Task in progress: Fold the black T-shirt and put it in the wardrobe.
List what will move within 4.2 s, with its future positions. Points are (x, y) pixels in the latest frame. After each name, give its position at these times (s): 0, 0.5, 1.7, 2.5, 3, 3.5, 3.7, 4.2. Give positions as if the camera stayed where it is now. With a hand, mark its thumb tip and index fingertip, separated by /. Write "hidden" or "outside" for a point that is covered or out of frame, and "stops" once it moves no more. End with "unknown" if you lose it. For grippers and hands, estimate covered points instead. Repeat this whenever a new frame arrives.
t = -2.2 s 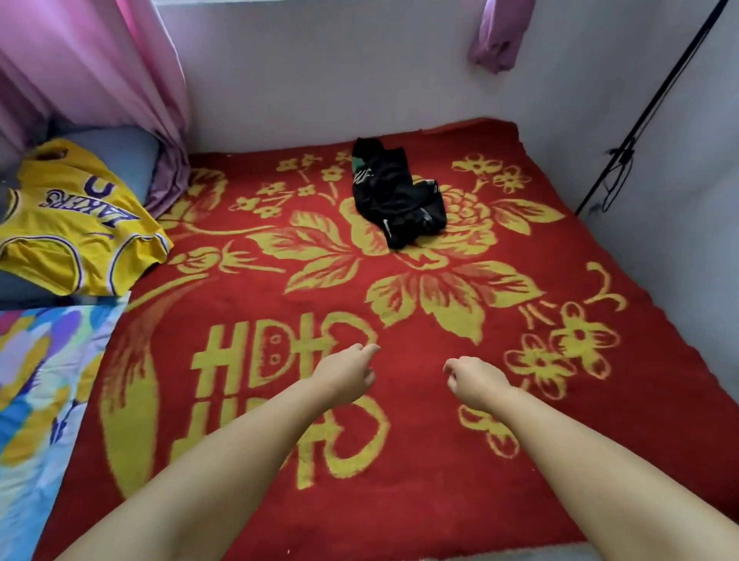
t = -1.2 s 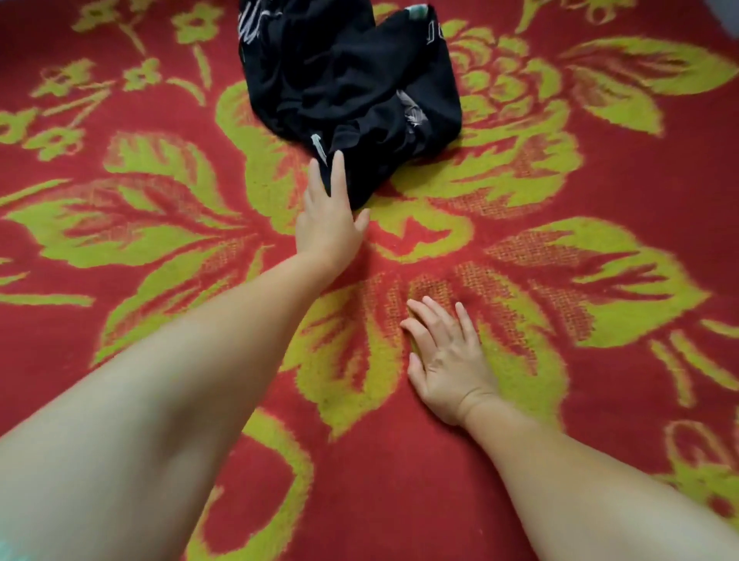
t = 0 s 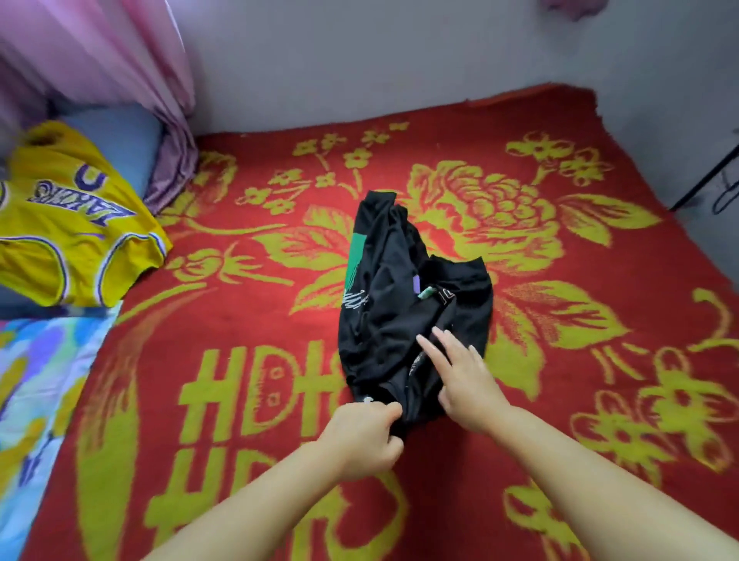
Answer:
black garment with green and white print: (406, 310) (353, 483) (224, 410) (360, 374) (400, 264) (325, 192) (341, 285) (648, 314)
left hand: (396, 432)/(387, 424) (257, 334)/(306, 351) unknown
right hand: (445, 385)/(422, 334) (344, 370)/(313, 328) unknown

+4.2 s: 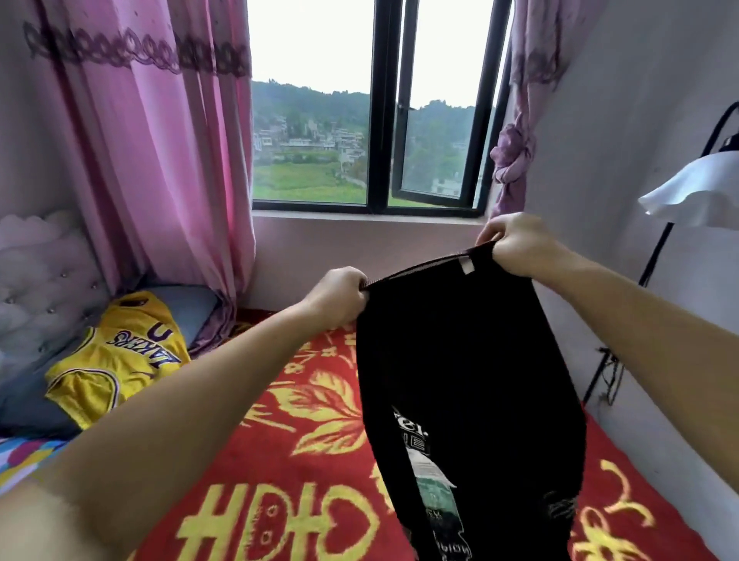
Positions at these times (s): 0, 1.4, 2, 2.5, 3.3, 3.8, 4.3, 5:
black garment with green and white print: (471, 405) (394, 411) (373, 377) (332, 420) (347, 482) (348, 511) (351, 506) (366, 525)
left hand: (359, 293)/(360, 308) (341, 283)/(342, 286) (372, 273)/(378, 258) (333, 279)/(342, 270) outside outside/(393, 539) (402, 551)/(404, 538) outside
right hand: (494, 249)/(474, 249) (419, 256)/(414, 269) (403, 273)/(376, 273) (422, 374)/(421, 380) (431, 552)/(406, 525) (440, 469)/(437, 464) (447, 430)/(443, 427) (490, 453)/(493, 456)

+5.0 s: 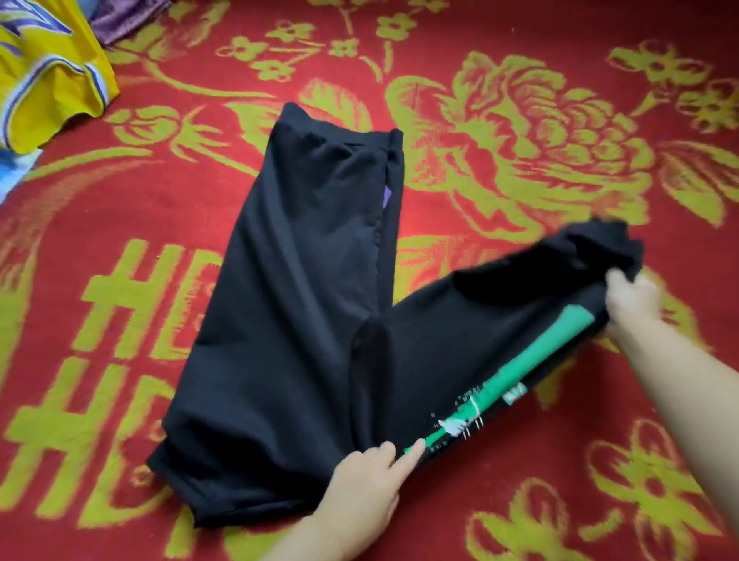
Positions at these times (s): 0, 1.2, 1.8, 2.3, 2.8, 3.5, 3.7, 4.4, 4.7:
black garment with green and white print: (352, 335) (305, 311) (293, 424) (284, 368) (298, 376) (282, 422) (296, 416) (300, 418) (303, 417)
left hand: (380, 536)/(416, 472) (135, 450)/(207, 418) outside (243, 415)/(243, 366) (186, 520)/(259, 465) (256, 347)/(256, 308) (258, 391)/(255, 352) (217, 449)/(219, 407) (208, 530)/(256, 453)
right hand: (607, 272)/(606, 276) (358, 554)/(313, 474) outside (313, 460)/(306, 406) (360, 522)/(300, 467) (298, 356)/(302, 317) (312, 393)/(320, 357) (336, 457)/(348, 412) (334, 558)/(321, 451)

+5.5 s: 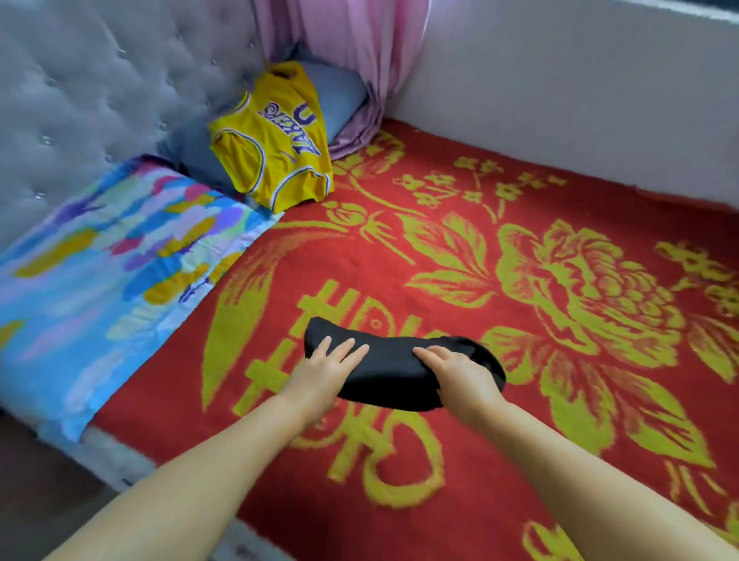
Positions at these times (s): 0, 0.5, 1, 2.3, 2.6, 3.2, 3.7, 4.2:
black garment with green and white print: (398, 370) outside hidden outside outside outside outside outside
left hand: (310, 376)/(363, 338) outside unknown
right hand: (444, 382)/(416, 339) outside unknown

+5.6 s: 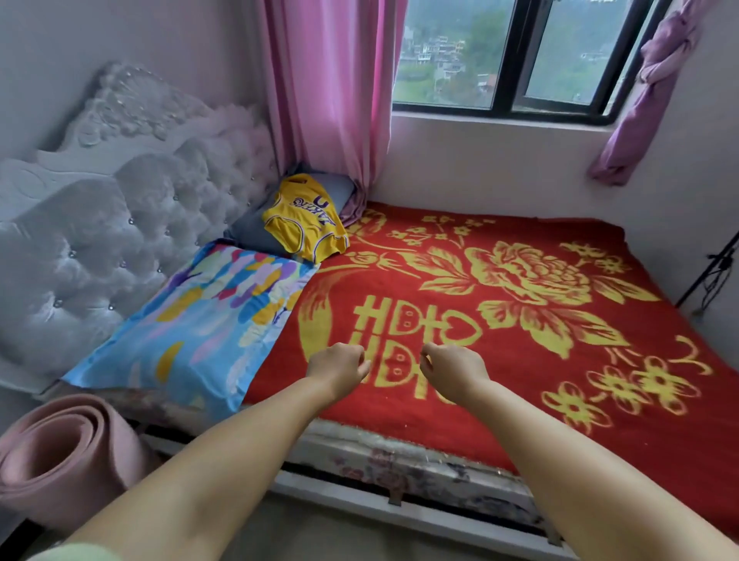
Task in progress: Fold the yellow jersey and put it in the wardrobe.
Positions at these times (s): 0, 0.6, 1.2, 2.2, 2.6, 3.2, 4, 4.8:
yellow Lakers jersey: (306, 217) (306, 217) (306, 217) (296, 241) (304, 253) (389, 305) (405, 261) (422, 264)
left hand: (369, 356)/(357, 362) (359, 278)/(350, 283) (320, 278)/(318, 283) (320, 264)/(322, 262) (317, 287)/(321, 283) (389, 238)/(400, 225) (402, 133)/(409, 137) (360, 135)/(361, 132)
right hand: (422, 349)/(428, 357) (402, 275)/(408, 284) (357, 280)/(358, 284) (337, 300)/(340, 297) (333, 291)/(332, 299) (404, 235)/(404, 240) (420, 209)/(418, 210) (464, 189)/(462, 180)

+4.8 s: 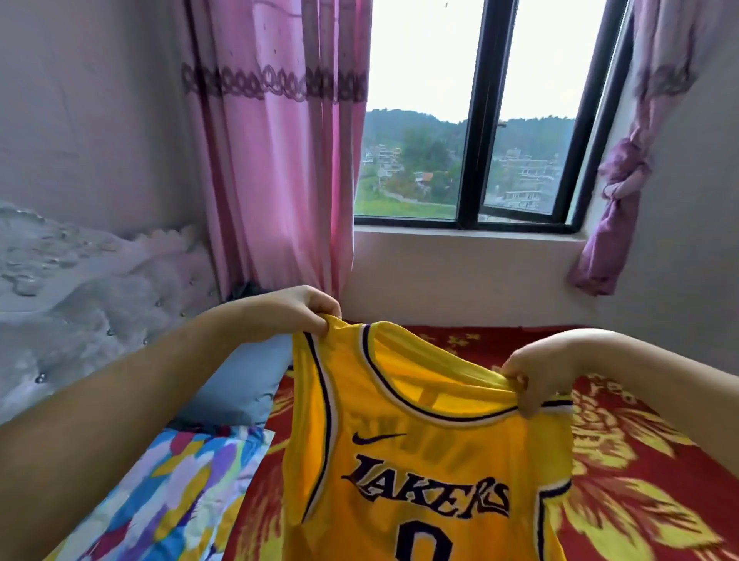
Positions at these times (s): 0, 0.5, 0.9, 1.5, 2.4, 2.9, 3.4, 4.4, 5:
yellow Lakers jersey: (427, 463) (407, 432) (419, 422) (400, 394) (430, 388) (402, 333) (377, 452) (376, 502) (379, 508)
left hand: (329, 336)/(333, 336) (353, 316)/(365, 305) (295, 269)/(308, 277) (397, 248)/(413, 252) (406, 264)/(408, 258) (402, 205)/(391, 204) outside outside/(358, 557) outside
right hand: (520, 419)/(516, 407) (523, 317)/(523, 313) (560, 325)/(539, 322) (375, 251)/(382, 262) (480, 273)/(461, 274) (450, 210)/(436, 224) outside/(399, 555) outside (402, 478)/(405, 460)

